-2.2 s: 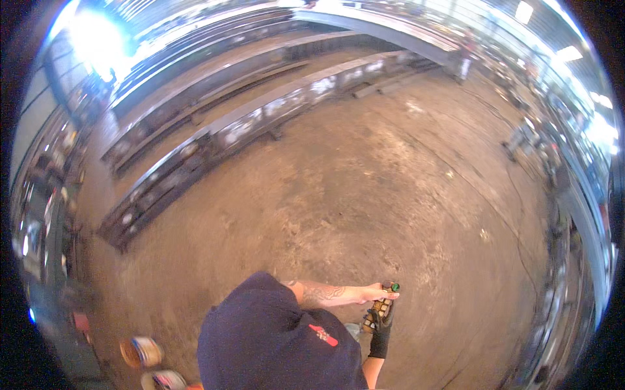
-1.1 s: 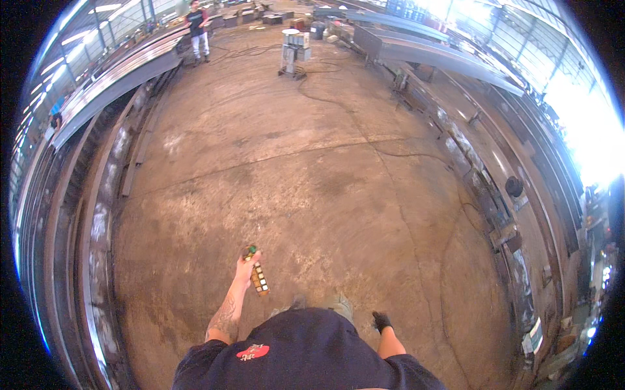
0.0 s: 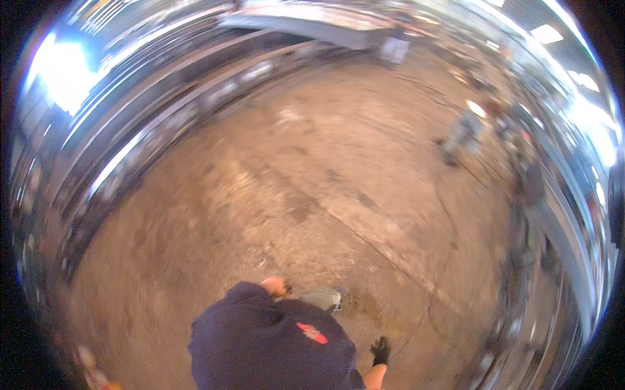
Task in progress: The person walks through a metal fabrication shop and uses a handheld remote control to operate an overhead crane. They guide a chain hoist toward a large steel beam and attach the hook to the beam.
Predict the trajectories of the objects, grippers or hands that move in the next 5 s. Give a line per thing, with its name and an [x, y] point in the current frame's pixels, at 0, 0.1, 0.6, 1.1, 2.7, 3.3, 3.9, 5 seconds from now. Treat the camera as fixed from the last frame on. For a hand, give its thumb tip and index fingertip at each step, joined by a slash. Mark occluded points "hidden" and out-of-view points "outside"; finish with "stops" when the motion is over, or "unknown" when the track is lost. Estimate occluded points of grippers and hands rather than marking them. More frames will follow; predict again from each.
yellow crane remote control: [285, 290] [319, 269] [385, 237] [422, 213] [495, 162] [512, 139] [511, 135] [513, 114]
left hand: [296, 297]/[298, 291] [320, 279]/[319, 272] [387, 244]/[381, 236] [427, 220]/[418, 216] [499, 164]/[491, 162] [516, 141]/[512, 138] [514, 138]/[510, 138] [516, 117]/[513, 116]
right hand: [384, 349]/[385, 344] [384, 339]/[382, 338] [442, 280]/[442, 280] [488, 242]/[484, 243] [531, 199]/[529, 205] [529, 193]/[528, 198] [529, 175]/[528, 172] [530, 144]/[532, 143]

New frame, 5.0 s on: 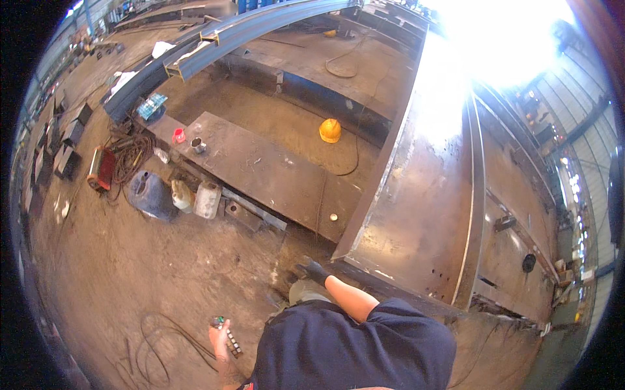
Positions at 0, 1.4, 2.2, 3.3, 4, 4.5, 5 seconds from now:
yellow crane remote control: [228, 336] [203, 300] [214, 291] [211, 287] [200, 241] [203, 239] [193, 259]
left hand: [229, 323]/[222, 323] [210, 299]/[200, 300] [219, 291]/[213, 295] [220, 282]/[212, 285] [179, 237]/[187, 236] [181, 229]/[190, 232] [183, 250]/[187, 252]
right hand: [299, 274]/[294, 262] [290, 239]/[298, 244] [294, 245]/[294, 240] [284, 236]/[281, 229] [206, 237]/[200, 239] [221, 239]/[213, 242] [224, 236]/[214, 235]

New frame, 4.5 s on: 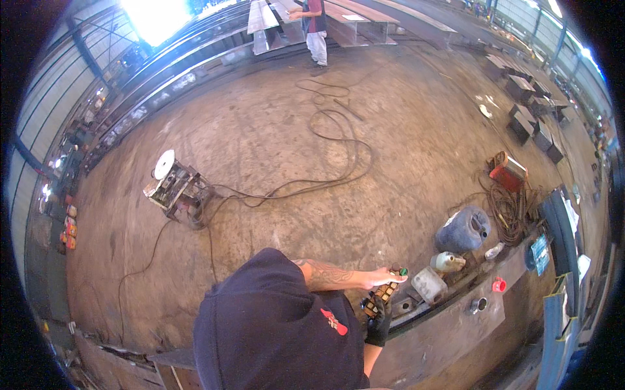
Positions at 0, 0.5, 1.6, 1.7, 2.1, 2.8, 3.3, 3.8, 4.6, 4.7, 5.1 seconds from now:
yellow crane remote control: [385, 291] [377, 267] [429, 267] [435, 284] [460, 349] [453, 376] [487, 371] outside outside outside hidden
left hand: [407, 279]/[399, 282] [391, 263]/[387, 265] [439, 274]/[441, 270] [444, 290]/[446, 285] [459, 354]/[464, 345] [449, 384]/[450, 375] [488, 377]/[487, 370] outside outside outside unknown
right hand: [373, 306]/[376, 297] [375, 306]/[383, 298] outside outside outside outside outside outside unknown

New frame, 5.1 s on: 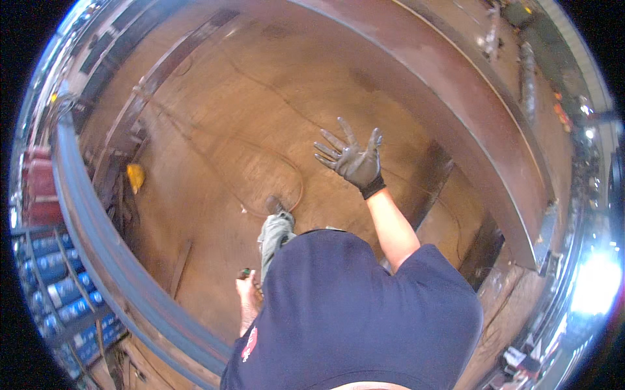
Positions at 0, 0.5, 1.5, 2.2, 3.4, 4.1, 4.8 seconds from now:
yellow crane remote control: [251, 282] [204, 185] [186, 134] [160, 94] [142, 48] [161, 17] [166, 21]
left hand: [254, 271]/[250, 274] [212, 170]/[203, 168] [190, 121]/[187, 128] [161, 90]/[159, 96] [152, 42]/[152, 45] [159, 17]/[160, 18] [164, 21]/[173, 22]
right hand: [379, 131]/[338, 121] [334, 91]/[335, 99] [255, 23]/[256, 22] [238, 41]/[243, 39] [209, 35]/[213, 35] [186, 7]/[192, 5] [167, 26]/[172, 27]

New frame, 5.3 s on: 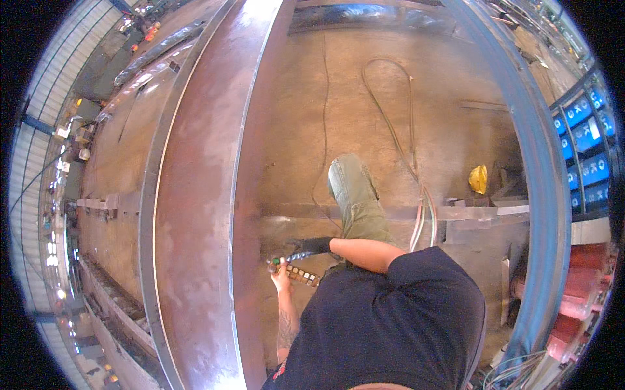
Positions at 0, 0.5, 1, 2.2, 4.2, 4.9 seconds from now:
yellow crane remote control: [296, 272] [275, 284] [277, 277] [286, 273] stops
left hand: [279, 262]/[278, 261] [254, 284]/[263, 280] [257, 272]/[267, 269] [268, 268]/[276, 266] stops
right hand: [301, 265]/[287, 260] [300, 286]/[285, 286] [292, 283]/[287, 282] [302, 282]/[295, 280] stops

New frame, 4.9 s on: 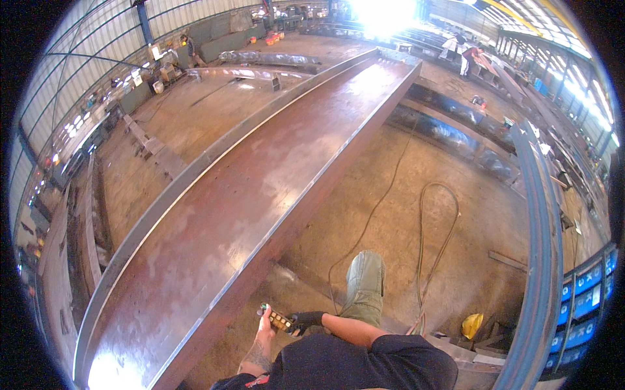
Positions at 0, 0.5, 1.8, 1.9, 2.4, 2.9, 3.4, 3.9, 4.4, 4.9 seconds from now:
yellow crane remote control: [279, 320] [279, 319] [277, 317] [277, 317] [277, 319] [273, 318] [279, 309] [280, 307] [274, 310] [272, 313]
left hand: [267, 306]/[276, 309] [267, 305]/[276, 309] [265, 303]/[273, 306] [266, 303]/[274, 307] [265, 304]/[274, 307] [264, 301]/[271, 304] [273, 291]/[278, 295] [275, 288]/[279, 293] [268, 292]/[276, 297] [264, 297]/[275, 301]
right hand: [291, 333]/[289, 330] [293, 336]/[281, 326] [287, 327]/[281, 323] [287, 328]/[281, 324] [290, 333]/[283, 324] [280, 332]/[273, 327] [282, 325]/[276, 318] [283, 318]/[278, 313] [278, 321]/[272, 319] [277, 324]/[272, 322]

